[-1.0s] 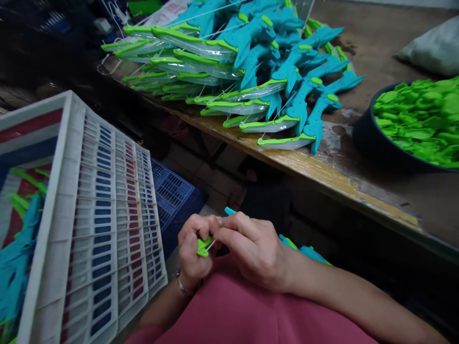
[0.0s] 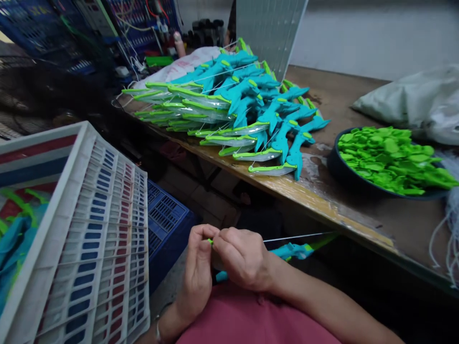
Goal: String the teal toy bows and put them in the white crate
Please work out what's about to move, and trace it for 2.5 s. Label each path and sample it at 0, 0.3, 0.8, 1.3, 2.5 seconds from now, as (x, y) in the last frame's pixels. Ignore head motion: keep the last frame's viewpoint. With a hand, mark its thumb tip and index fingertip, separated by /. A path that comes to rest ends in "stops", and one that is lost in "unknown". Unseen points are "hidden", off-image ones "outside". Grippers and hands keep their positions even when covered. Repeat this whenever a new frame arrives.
teal and green toy bow: (267, 258) (253, 267) (248, 268) (245, 270) (246, 271)
white bowstring: (287, 238) (247, 238) (283, 240) stops
left hand: (202, 239)/(214, 235) (209, 229)/(221, 230) (214, 229)/(219, 238) (212, 226)/(216, 241) (220, 234)/(218, 241)
right hand: (220, 254)/(211, 249) (246, 213)/(243, 223) (216, 238)/(220, 238) (212, 241)/(219, 243) (223, 235)/(220, 240)

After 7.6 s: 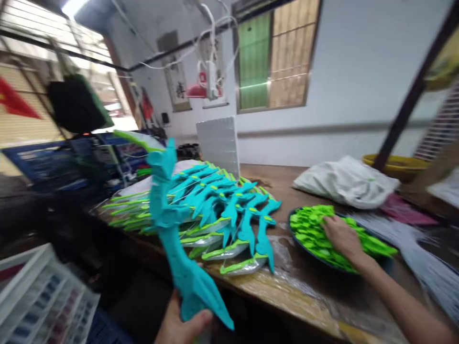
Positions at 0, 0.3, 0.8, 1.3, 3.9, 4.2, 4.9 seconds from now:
teal and green toy bow: (169, 218) (214, 271) (230, 291) (228, 317) outside outside outside
small green plastic cap: hidden (325, 223) (282, 272) (239, 329) hidden hidden hidden
small green plastic cap: hidden hidden hidden hidden (300, 269) outside outside
left hand: (207, 305)/(196, 274) (213, 289)/(221, 287) (227, 299)/(234, 304) (230, 332)/(232, 322) outside outside outside
right hand: (322, 222)/(321, 225) (323, 227)/(326, 231) (281, 273)/(279, 264) (241, 339)/(243, 324) (308, 275)/(305, 271) outside outside

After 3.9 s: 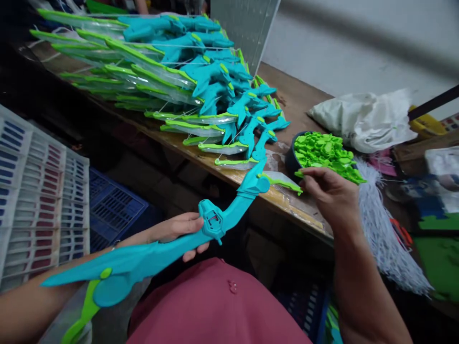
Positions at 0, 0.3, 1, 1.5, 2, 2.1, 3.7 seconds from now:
teal and green toy bow: (213, 221) (213, 255) (209, 261) (218, 272) (224, 271) (222, 270) (208, 239)
small green plastic cap: (301, 173) (223, 268) (214, 268) (223, 282) (229, 282) (228, 280) (208, 243)
left hand: (206, 222)/(214, 237) (207, 266)/(212, 276) (214, 283)/(203, 291) (226, 304)/(204, 288) (229, 299)/(214, 289) (227, 296)/(212, 289) (207, 249)/(206, 243)
right hand: (307, 178)/(303, 175) (230, 269)/(225, 265) (213, 268)/(209, 255) (215, 289)/(217, 263) (222, 295)/(220, 263) (222, 293)/(220, 266) (342, 229)/(339, 235)

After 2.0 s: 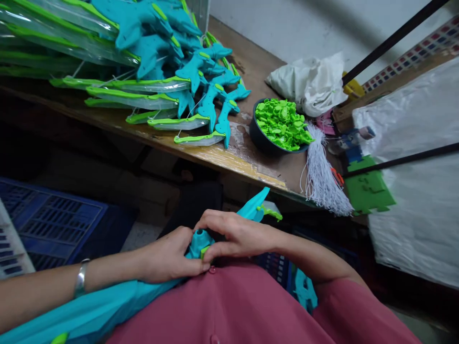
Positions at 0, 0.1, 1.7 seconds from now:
teal and green toy bow: (200, 245) (198, 244) (183, 222)
small green plastic cap: (205, 252) (203, 251) (182, 225)
left hand: (209, 266)/(193, 264) (206, 265)/(191, 264) (182, 231)/(181, 226)
right hand: (198, 265)/(193, 239) (198, 264)/(194, 241) (298, 182)/(296, 188)

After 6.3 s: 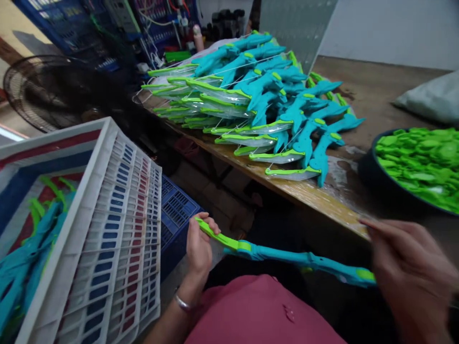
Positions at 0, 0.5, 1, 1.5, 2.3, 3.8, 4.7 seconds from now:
teal and green toy bow: (310, 260) (281, 274) (282, 278) (303, 297) (254, 276) (263, 271) (262, 268)
white bowstring: (363, 224) (225, 295) (216, 312) (330, 299) (245, 239) (303, 253) (301, 248)
left hand: (192, 218)/(207, 217) (200, 290)/(220, 290) (202, 290)/(224, 285) (221, 259)/(242, 253) (230, 232)/(233, 240) (232, 225)/(232, 241) (230, 223)/(229, 236)
right hand: (351, 228)/(344, 223) (243, 296)/(232, 300) (234, 305)/(223, 311) (241, 285)/(232, 276) (252, 244)/(247, 248) (238, 227)/(235, 231) (238, 228)/(238, 224)

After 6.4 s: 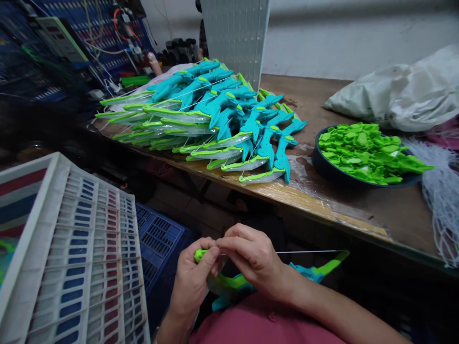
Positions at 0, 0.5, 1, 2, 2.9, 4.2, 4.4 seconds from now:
right hand: (225, 249)/(215, 250) (227, 247)/(227, 255) (226, 252)/(221, 255) (230, 253)/(226, 256) (226, 257)/(222, 262) (223, 253)/(221, 256) (227, 250)/(226, 256)

